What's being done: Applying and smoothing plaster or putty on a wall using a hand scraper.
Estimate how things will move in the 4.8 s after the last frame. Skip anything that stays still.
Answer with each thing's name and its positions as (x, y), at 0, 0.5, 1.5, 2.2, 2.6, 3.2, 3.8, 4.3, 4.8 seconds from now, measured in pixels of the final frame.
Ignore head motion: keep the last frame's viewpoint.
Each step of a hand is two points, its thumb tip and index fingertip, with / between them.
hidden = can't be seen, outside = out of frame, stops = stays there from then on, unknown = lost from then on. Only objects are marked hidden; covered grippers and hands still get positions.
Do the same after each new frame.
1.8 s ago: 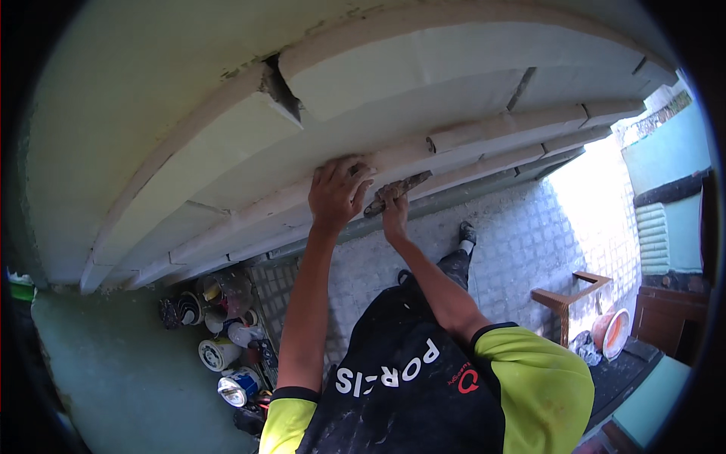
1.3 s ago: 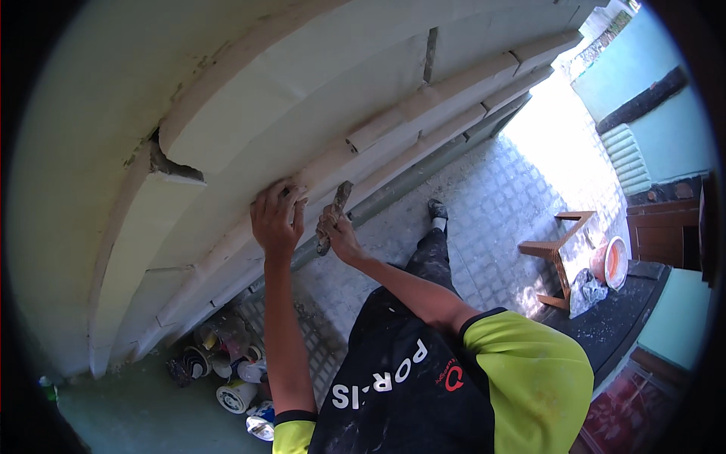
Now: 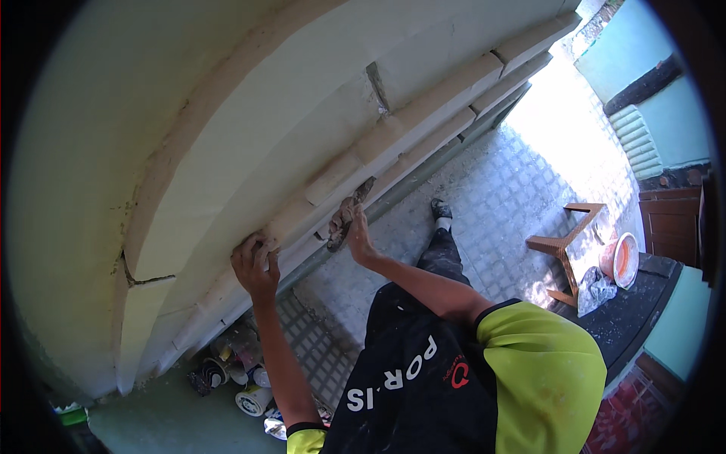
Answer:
plaster-covered metal hand scraper: (351, 212) (351, 217) (391, 221) (382, 220) (374, 215) (402, 183) (423, 156) (434, 150) (469, 125)
left hand: (271, 250)/(267, 245) (270, 250)/(266, 244) (276, 250)/(272, 242) (296, 208)/(298, 200) stops
right hand: (357, 203)/(344, 211) (371, 201)/(348, 214) (394, 191)/(389, 208) (367, 224)/(369, 224) (357, 210)/(362, 221) (384, 179)/(390, 188) (406, 152)/(405, 158) (422, 140)/(422, 145) (453, 121)/(457, 126)

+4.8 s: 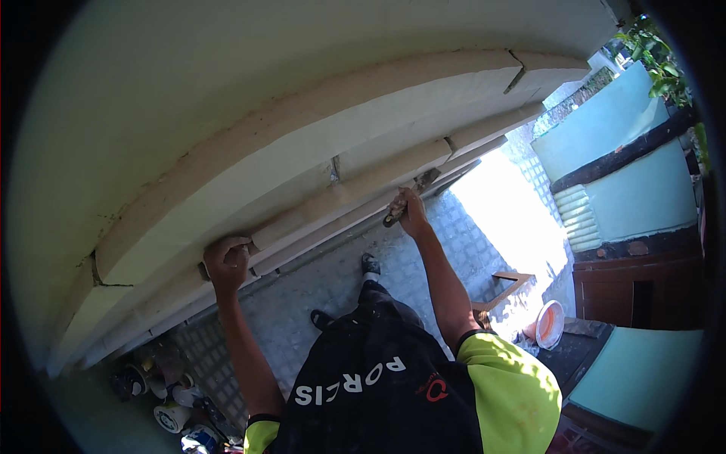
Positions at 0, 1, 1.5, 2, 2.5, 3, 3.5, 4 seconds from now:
plaster-covered metal hand scraper: (411, 196) (455, 196) (293, 239) (216, 315) (185, 315) (200, 319) (208, 289) (209, 293)
short cream-colored tube: (278, 230) (278, 230) (251, 285) (231, 327) (270, 256) (267, 244) (409, 170) (403, 173)
left hand: (240, 247)/(243, 241) (267, 243)/(257, 228) (268, 292)/(248, 274) (258, 322)/(239, 315) (221, 317)/(195, 313) (208, 310)/(197, 300) (207, 289)/(200, 273) (204, 290)/(197, 276)
right hand: (397, 191)/(400, 196) (452, 191)/(448, 193) (307, 254)/(307, 237) (239, 331)/(231, 316) (268, 258)/(270, 237) (270, 248)/(268, 222) (410, 180)/(407, 159) (408, 180)/(397, 160)

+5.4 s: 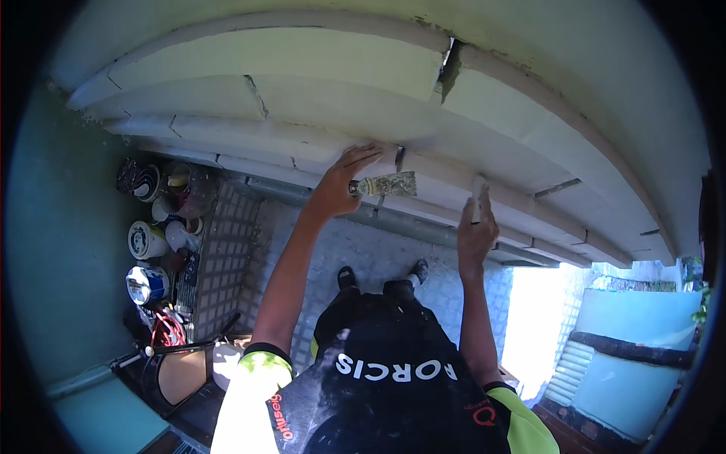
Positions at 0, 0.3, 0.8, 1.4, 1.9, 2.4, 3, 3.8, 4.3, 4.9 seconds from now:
plaster-covered metal hand scraper: (382, 185) (312, 208) (289, 220) (338, 204) (401, 224) (413, 215) (406, 212) (377, 208) (391, 211) (422, 206)
short cream-colored tube: (479, 200) (406, 177) (441, 184) (504, 215) (563, 239) (570, 245) (600, 266) (610, 261) (621, 296) (618, 277)
left hand: (356, 189)/(382, 155) (325, 211)/(338, 192) (313, 216)/(322, 207) (359, 208)/(369, 186) (411, 205)/(424, 204) (408, 202)/(418, 202) (407, 198)/(404, 170) (376, 202)/(385, 180) (387, 197)/(391, 179) (416, 200)/(422, 194)
right hand: (471, 202)/(485, 187) (399, 179)/(406, 157) (419, 187)/(435, 169) (474, 209)/(487, 190) (562, 240)/(566, 233) (564, 251)/(568, 243) (598, 265)/(603, 260) (607, 266)/(611, 256) (622, 290)/(624, 287) (617, 274)/(624, 268)

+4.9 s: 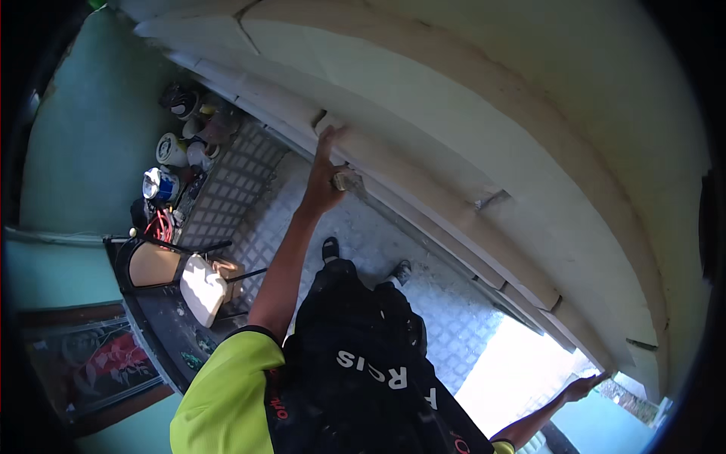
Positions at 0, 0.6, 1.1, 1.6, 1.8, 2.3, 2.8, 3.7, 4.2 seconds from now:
plaster-covered metal hand scraper: (347, 180) (265, 214) (227, 215) (209, 211) (223, 206) (227, 175) (200, 151) (195, 91) (194, 90)
short cream-colored tube: (596, 380) (490, 259) (290, 131) (333, 162) (359, 161) (278, 135) (265, 125) (212, 86) (290, 141)
left hand: (343, 172)/(350, 168) (281, 219)/(287, 208) (239, 226)/(245, 210) (221, 217)/(229, 208) (232, 210)/(241, 206) (236, 184)/(248, 177) (213, 150)/(222, 141) (201, 88)/(204, 68) (200, 81)/(206, 71)
right hand: (596, 377)/(608, 374) (475, 262)/(498, 245) (281, 145)/(285, 118) (334, 169)/(344, 144) (340, 168)/(354, 147) (268, 153)/(278, 130) (262, 134)/(277, 112) (208, 94)/(213, 80) (285, 131)/(304, 132)

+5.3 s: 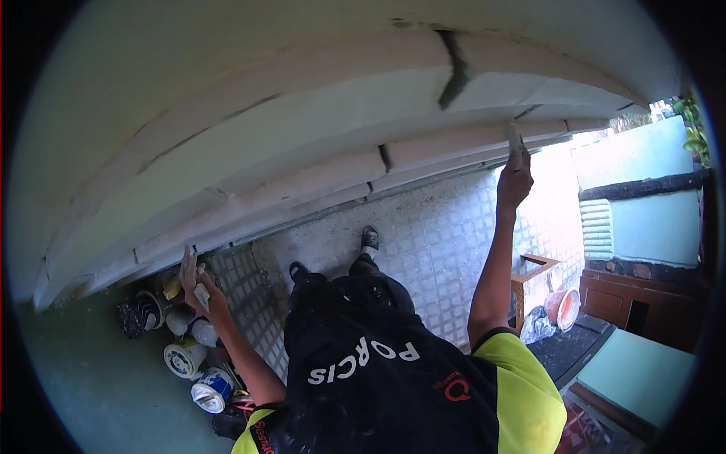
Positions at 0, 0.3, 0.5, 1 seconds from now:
short cream-colored tube: (515, 146) (491, 151) (550, 144) (460, 164)
right hand: (509, 152)/(515, 144) (499, 165)/(497, 148) (543, 147)/(550, 133) (457, 178)/(460, 159)

